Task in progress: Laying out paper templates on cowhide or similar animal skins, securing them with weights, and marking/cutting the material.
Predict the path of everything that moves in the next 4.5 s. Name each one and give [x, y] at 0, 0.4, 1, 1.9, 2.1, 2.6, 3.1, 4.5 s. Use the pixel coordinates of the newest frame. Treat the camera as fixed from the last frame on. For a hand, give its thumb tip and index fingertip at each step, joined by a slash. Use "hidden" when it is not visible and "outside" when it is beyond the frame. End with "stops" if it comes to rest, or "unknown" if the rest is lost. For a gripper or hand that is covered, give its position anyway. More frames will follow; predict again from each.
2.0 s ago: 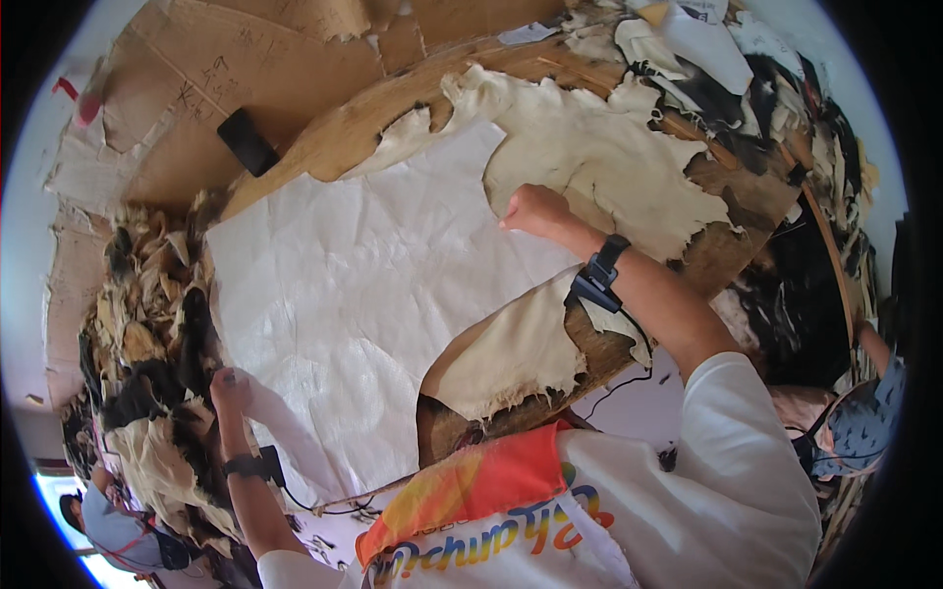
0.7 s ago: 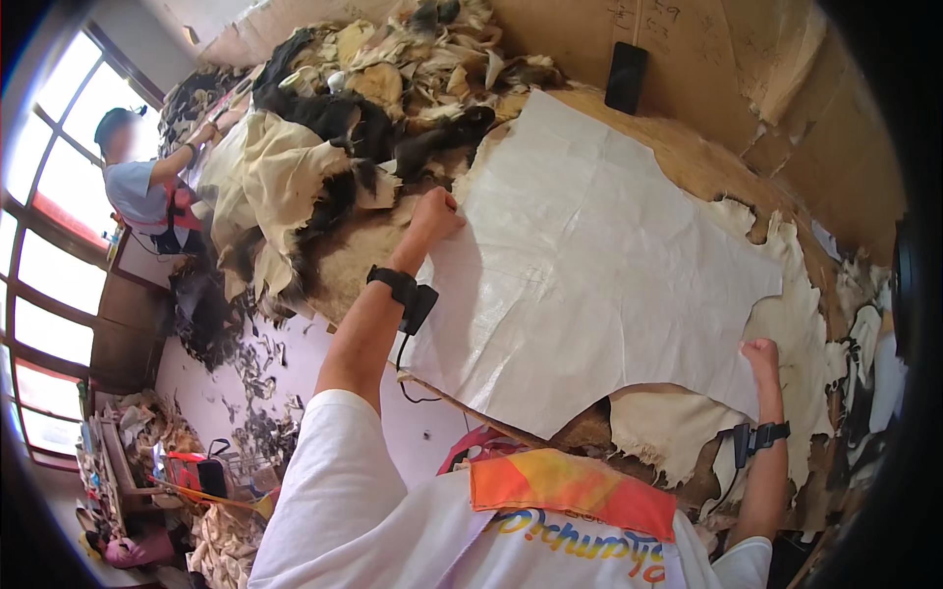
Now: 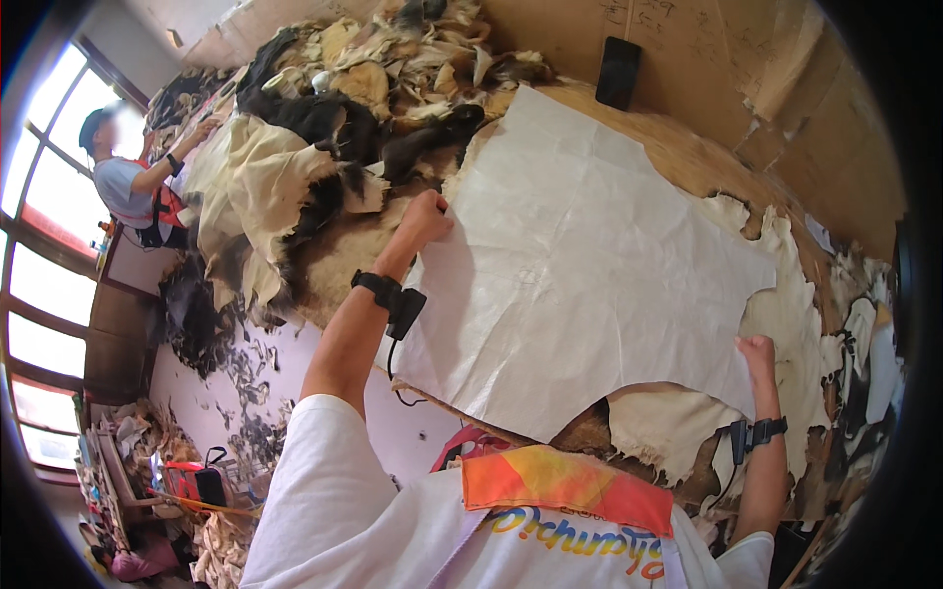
white paper vest template with tan back: [575, 268] [572, 264] [580, 270] [580, 270] [576, 271] [582, 265] [612, 254] [585, 250]
left hand: [451, 223]/[443, 210] [448, 241]/[441, 220] [453, 250]/[452, 224] [456, 257]/[458, 230] [452, 258]/[451, 232] [531, 258]/[531, 213] unknown
right hand: [738, 339]/[744, 353] [738, 339]/[744, 350] [741, 342]/[746, 351] [742, 343]/[746, 353] [740, 342]/[744, 352] [726, 333]/[729, 341] [727, 335]/[735, 334] [829, 455]/[838, 464]

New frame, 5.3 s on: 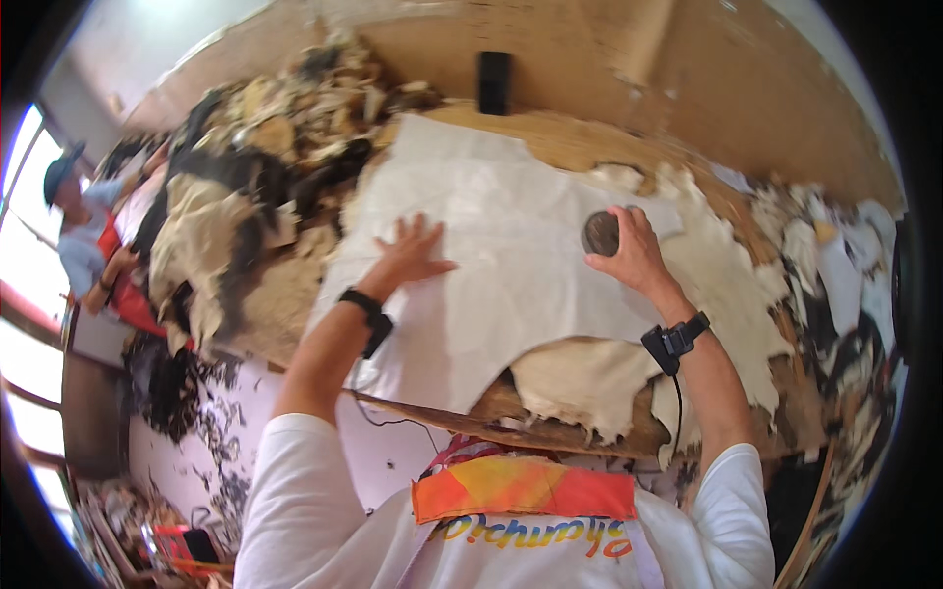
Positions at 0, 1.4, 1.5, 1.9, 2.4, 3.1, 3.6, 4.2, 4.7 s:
white paper vest template with tan back: [486, 250] [479, 266] [497, 260] [516, 241] [516, 241] [516, 241] [516, 241] [516, 241] [534, 231]
large cream animal hide: [678, 302] [671, 299] [685, 295] [690, 295] [684, 306] [703, 321] [693, 306] stops
left hand: [452, 272]/[438, 225] [361, 219]/[344, 216] [381, 214]/[363, 208] [434, 296]/[432, 247] [400, 353]/[394, 304] [352, 371]/[365, 330] [390, 388]/[379, 367] [375, 364]/[348, 355] [407, 273]/[416, 255]
right hand: [593, 258]/[613, 211] [743, 265]/[749, 255] [756, 264]/[763, 255] [736, 262]/[737, 241] [700, 323]/[703, 301] [779, 418]/[777, 420] [795, 354]/[794, 346] [803, 364]/[804, 356] [833, 376]/[837, 362]

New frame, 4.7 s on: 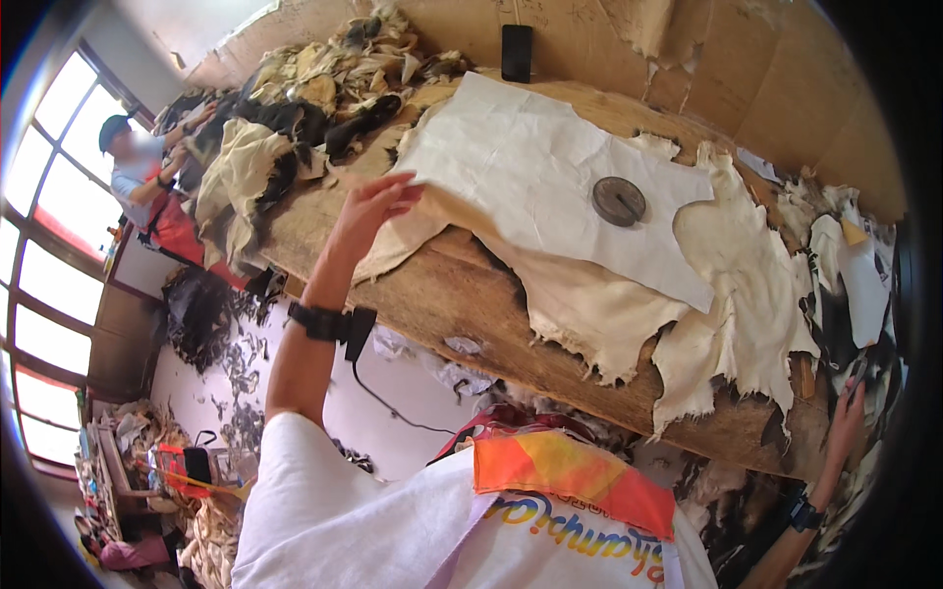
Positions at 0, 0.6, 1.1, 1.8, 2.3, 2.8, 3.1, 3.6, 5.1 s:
white paper vest template with tan back: [538, 177] [520, 179] [513, 162] [566, 108] stops
metal half-moon leather knife: hidden [769, 286] [506, 237] [656, 158] [726, 124] [533, 139] [480, 173] [475, 194] [495, 183]
left hand: [399, 186]/[413, 175] [412, 249]/[426, 218] [419, 234]/[430, 191] [429, 306]/[413, 269] [462, 239]/[462, 213] [456, 226]/[458, 226] [452, 229]/[453, 227] [446, 225]/[446, 222] [456, 229]/[453, 222]
right hand: [849, 394]/[856, 380] [741, 308]/[740, 297] [499, 252]/[514, 231] [653, 151]/[659, 142] [715, 130]/[719, 140] [547, 100]/[520, 111] [464, 168]/[452, 174] [458, 192]/[451, 194] [481, 186]/[474, 197]

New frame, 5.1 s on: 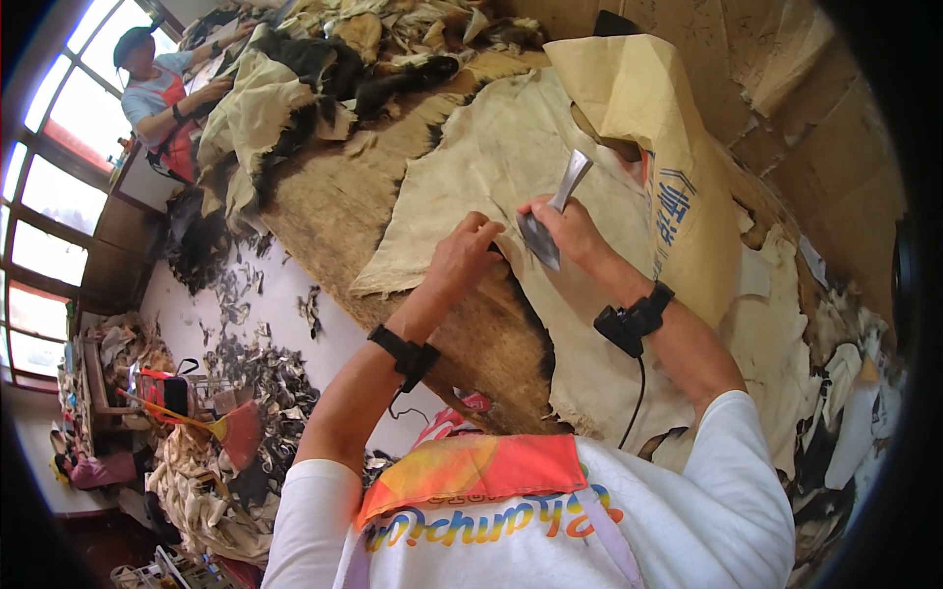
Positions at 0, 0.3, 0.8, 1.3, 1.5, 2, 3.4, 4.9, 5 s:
metal half-moon leather knife: [553, 211] [530, 205] [523, 210] [527, 212] [530, 210] [517, 197] [474, 167] [442, 126] [441, 124]
triangular hide piece with dark fur: hidden hidden hidden hidden hidden hidden [414, 238] [390, 209] [388, 208]
left hand: [492, 251]/[491, 242] [494, 250]/[494, 246] [488, 252]/[489, 247] [486, 248]/[486, 244] [484, 249]/[485, 244] [484, 249]/[485, 244] [458, 229]/[461, 224] [387, 202]/[385, 218] [379, 199]/[374, 219]
right hand: [536, 210]/[523, 218] [512, 201]/[501, 206] [504, 205]/[492, 208] [506, 220]/[499, 228] [512, 221]/[506, 231] [498, 208]/[501, 228] [463, 176]/[464, 189] [436, 139]/[440, 152] [436, 136]/[441, 150]

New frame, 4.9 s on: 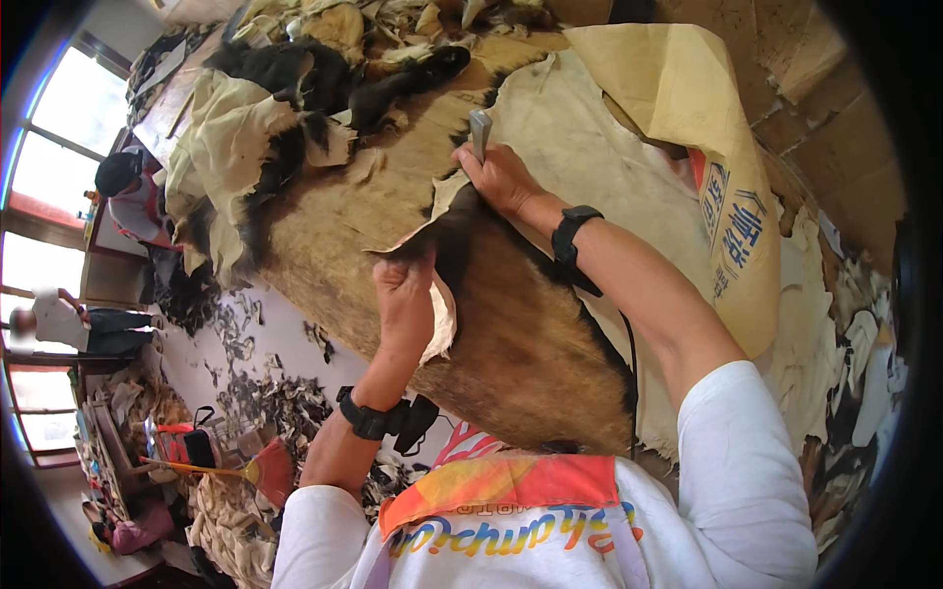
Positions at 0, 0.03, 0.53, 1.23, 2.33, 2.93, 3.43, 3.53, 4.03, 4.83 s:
white paper vest template with tan back: [707, 140] [707, 140] [707, 140] [707, 140] [707, 140] [707, 140] [707, 140] [707, 140] [707, 140] [725, 197]
metal half-moon leather knife: [479, 141] [476, 138] [473, 106] [655, 216] [684, 245] [684, 245] [684, 245] [684, 245] [689, 239] [757, 328]
triangular hide piece with dark fur: [435, 258] [433, 258] [321, 240] [437, 228] [475, 267] [478, 270] [479, 271] [479, 269] [470, 275] [470, 275]
left hand: [428, 248]/[431, 271] [418, 246]/[419, 275] [277, 238]/[289, 226] [399, 195]/[378, 185] [475, 241]/[485, 190] [471, 260]/[484, 206] [471, 258]/[482, 205] [470, 255]/[484, 204] [493, 265]/[517, 220] [496, 269]/[516, 219]
right hand: [463, 153]/[466, 165] [462, 149]/[466, 163] [458, 124]/[469, 141] [655, 226]/[664, 209] [548, 266]/[560, 279] [559, 280]/[569, 286] [580, 281]/[587, 283] [624, 266]/[630, 259] [640, 215]/[643, 210] [769, 303]/[755, 314]

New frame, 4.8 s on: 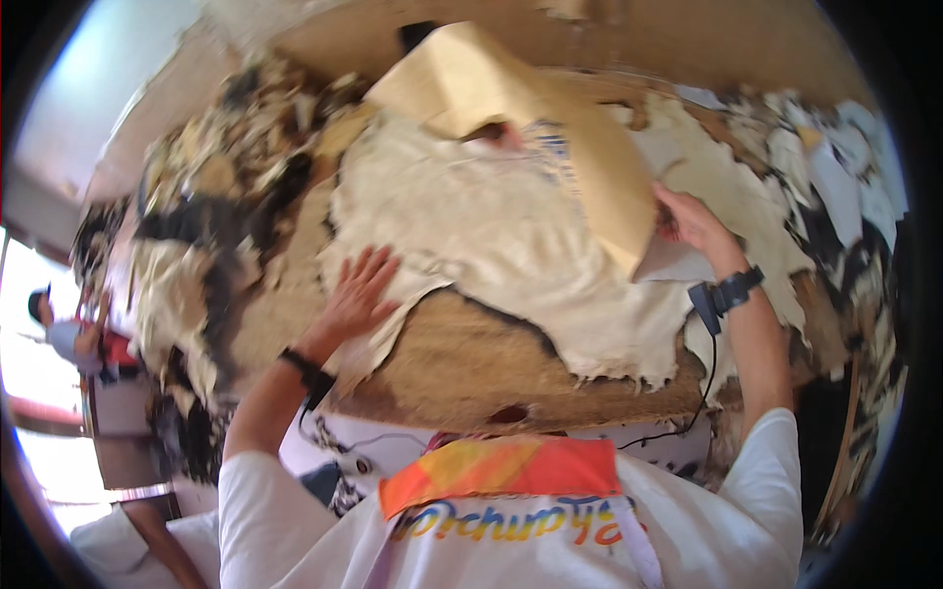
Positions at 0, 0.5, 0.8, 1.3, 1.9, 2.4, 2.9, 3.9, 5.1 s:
white paper vest template with tan back: [553, 140] [494, 194] [443, 239] [398, 257] [377, 259] [377, 259] [377, 259] [407, 255] [409, 246]
metal half-moon leather knife: [641, 219] [706, 241] stops
triangular hide piece with dark fur: [376, 324] [376, 324] [366, 317] [347, 273] [363, 272] stops
small round metal weight: hidden hidden [525, 300] [380, 272] [375, 279] [375, 279] [377, 331] [378, 344] hidden
left hand: [398, 304]/[394, 259] [367, 279]/[371, 252] [334, 284]/[340, 271] [343, 278]/[335, 256] [357, 254]/[350, 240] [354, 256]/[349, 245] [355, 252]/[351, 240] [355, 254]/[346, 253] [354, 255]/[346, 254]
right hand: [652, 193]/[649, 211] [546, 332]/[539, 295] [534, 327]/[509, 312] [377, 323]/[367, 284] [372, 335]/[365, 289] [372, 337]/[364, 291] [382, 390]/[366, 344] [375, 360]/[382, 359] [373, 366]/[372, 357]

